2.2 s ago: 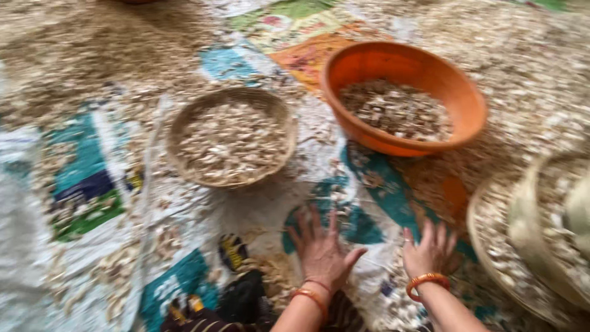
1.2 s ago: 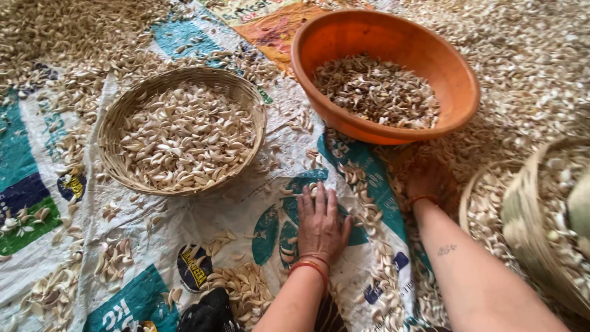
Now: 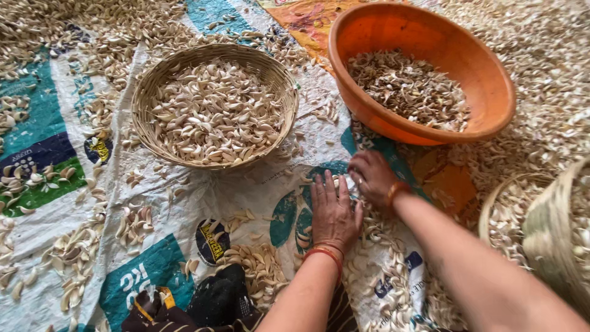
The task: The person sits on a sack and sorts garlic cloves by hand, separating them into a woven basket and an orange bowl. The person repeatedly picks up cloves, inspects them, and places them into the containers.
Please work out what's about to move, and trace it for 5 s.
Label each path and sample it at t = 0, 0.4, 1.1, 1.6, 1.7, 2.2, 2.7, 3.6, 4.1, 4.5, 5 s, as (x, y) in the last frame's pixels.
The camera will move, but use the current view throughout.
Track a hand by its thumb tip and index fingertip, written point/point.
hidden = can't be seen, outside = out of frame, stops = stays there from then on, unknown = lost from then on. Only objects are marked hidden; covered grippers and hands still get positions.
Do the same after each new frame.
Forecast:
handful of garlic cloves: hidden hidden (376, 213) (350, 227) (354, 225) (359, 211) (340, 246) hidden hidden hidden hidden
left hand: (359, 203)/(340, 177) (376, 256)/(370, 225) (376, 233)/(366, 179) (357, 258)/(328, 200) (353, 248)/(329, 190) (357, 210)/(355, 195) (322, 217)/(331, 217) (91, 214)/(47, 236) (202, 179)/(184, 167) (305, 198)/(299, 191) (359, 250)/(342, 209)
right hand: (351, 173)/(349, 165) (372, 268)/(366, 241) (379, 223)/(384, 188) (344, 252)/(372, 204) (348, 241)/(379, 197) (363, 211)/(361, 196) (362, 221)/(346, 217) (239, 322)/(216, 300) (251, 240)/(238, 220) (321, 214)/(319, 196) (347, 248)/(364, 209)

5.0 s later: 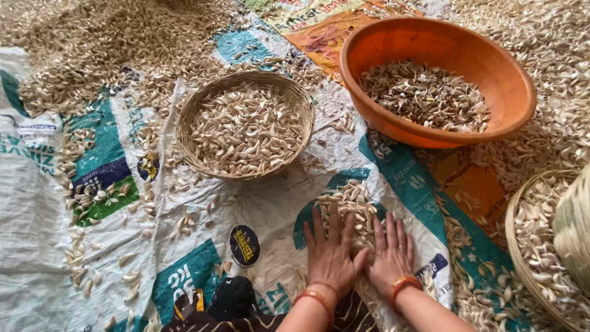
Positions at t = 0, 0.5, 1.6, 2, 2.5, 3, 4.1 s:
handful of garlic cloves: (351, 212) (367, 192) (335, 195) (335, 195) (335, 195) (335, 195) (352, 196)
left hand: (371, 249)/(352, 210) (364, 208)/(367, 189) (300, 178)/(303, 171) (318, 184)/(321, 179) (351, 179)/(353, 179) (360, 173)/(359, 172) (359, 200)/(340, 172)
right hand: (364, 251)/(378, 212) (373, 212)/(376, 191) (343, 228)/(344, 222) (345, 211)/(348, 209) (368, 189)/(365, 183) (367, 186)/(368, 177) (355, 198)/(360, 175)

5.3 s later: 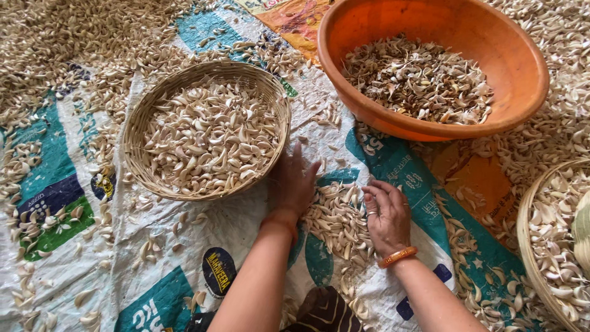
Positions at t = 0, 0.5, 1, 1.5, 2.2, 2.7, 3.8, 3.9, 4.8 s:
handful of garlic cloves: (337, 218) (343, 230) (344, 235) (352, 245) (239, 155) hidden hidden hidden hidden
left hand: (319, 163)/(298, 142) (349, 185)/(355, 182) (329, 220)/(311, 194) (345, 238)/(350, 232) (200, 127)/(221, 119) (370, 253)/(336, 212) (392, 257)/(391, 251) (380, 251)/(376, 251) (252, 138)/(263, 149)
right hand: (366, 195)/(366, 190) (361, 209)/(358, 189) (369, 210)/(374, 192) (358, 237)/(352, 225) (259, 116)/(236, 118) (380, 248)/(390, 222) (427, 233)/(435, 227) (411, 240)/(414, 234) (311, 136)/(297, 135)

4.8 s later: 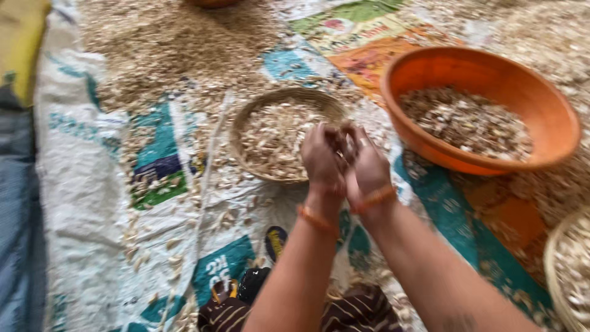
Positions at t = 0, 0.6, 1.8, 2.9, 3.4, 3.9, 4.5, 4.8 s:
small woven basket of garlic cloves: (289, 136) (239, 130) (185, 165) stops
small heap of garlic cloves: hidden hidden hidden hidden (313, 78) (326, 95) (322, 112) (334, 152)
left hand: (320, 128)/(328, 136) (194, 173)/(174, 163) (360, 125)/(353, 112) (263, 69)/(247, 63) unknown
right hand: (362, 134)/(351, 132) (279, 150)/(291, 138) (376, 194)/(387, 176) unknown

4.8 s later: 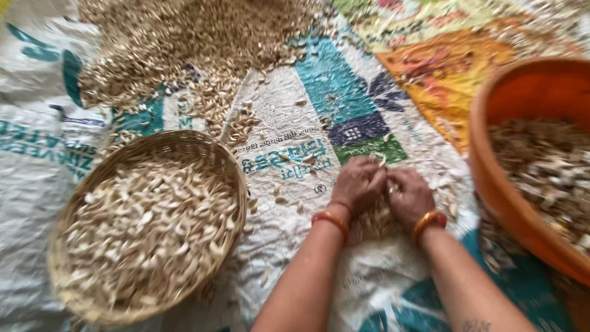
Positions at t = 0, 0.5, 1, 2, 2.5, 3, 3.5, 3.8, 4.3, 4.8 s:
small heap of garlic cloves: (380, 210) outside outside outside stops
left hand: (383, 171)/(382, 175) outside/(475, 312) (447, 323)/(458, 298) (388, 259)/(398, 253) (425, 293)/(431, 292) (377, 294)/(382, 291) (409, 294)/(405, 291) (423, 282)/(420, 281) (416, 275)/(423, 271) (405, 311)/(427, 304)
right hand: (392, 181)/(387, 170) (468, 331)/(469, 300) (470, 331)/(461, 291) (500, 315)/(498, 298) (499, 316)/(493, 301) (481, 328)/(484, 321) outside/(496, 329) outside (480, 325)/(472, 318) (474, 327)/(462, 316)

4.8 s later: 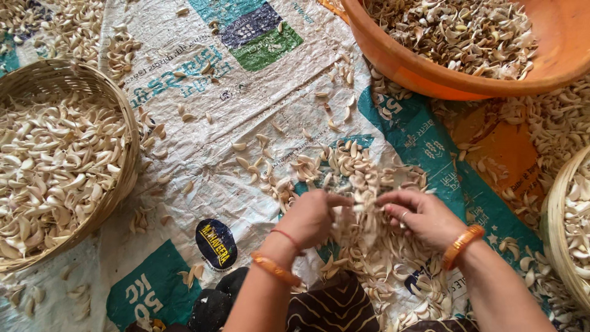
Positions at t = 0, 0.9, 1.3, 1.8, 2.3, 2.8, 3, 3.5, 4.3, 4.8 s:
left hand: (326, 211)/(346, 199) (317, 167)/(316, 162) (376, 196)/(376, 188) (364, 185)/(359, 183) (285, 188)/(281, 190) (299, 201)/(298, 198) (308, 199)/(306, 196) (366, 194)/(366, 188) (397, 198)/(398, 189) (497, 44)/outside
right hand: (389, 206)/(381, 201) (393, 195)/(388, 186) (387, 192)/(382, 184) (382, 195)/(377, 189) (384, 195)/(384, 192) (385, 195)/(384, 187) (384, 196)/(383, 189) (383, 198)/(380, 191) (419, 170)/(381, 178) (472, 159)/(428, 155)

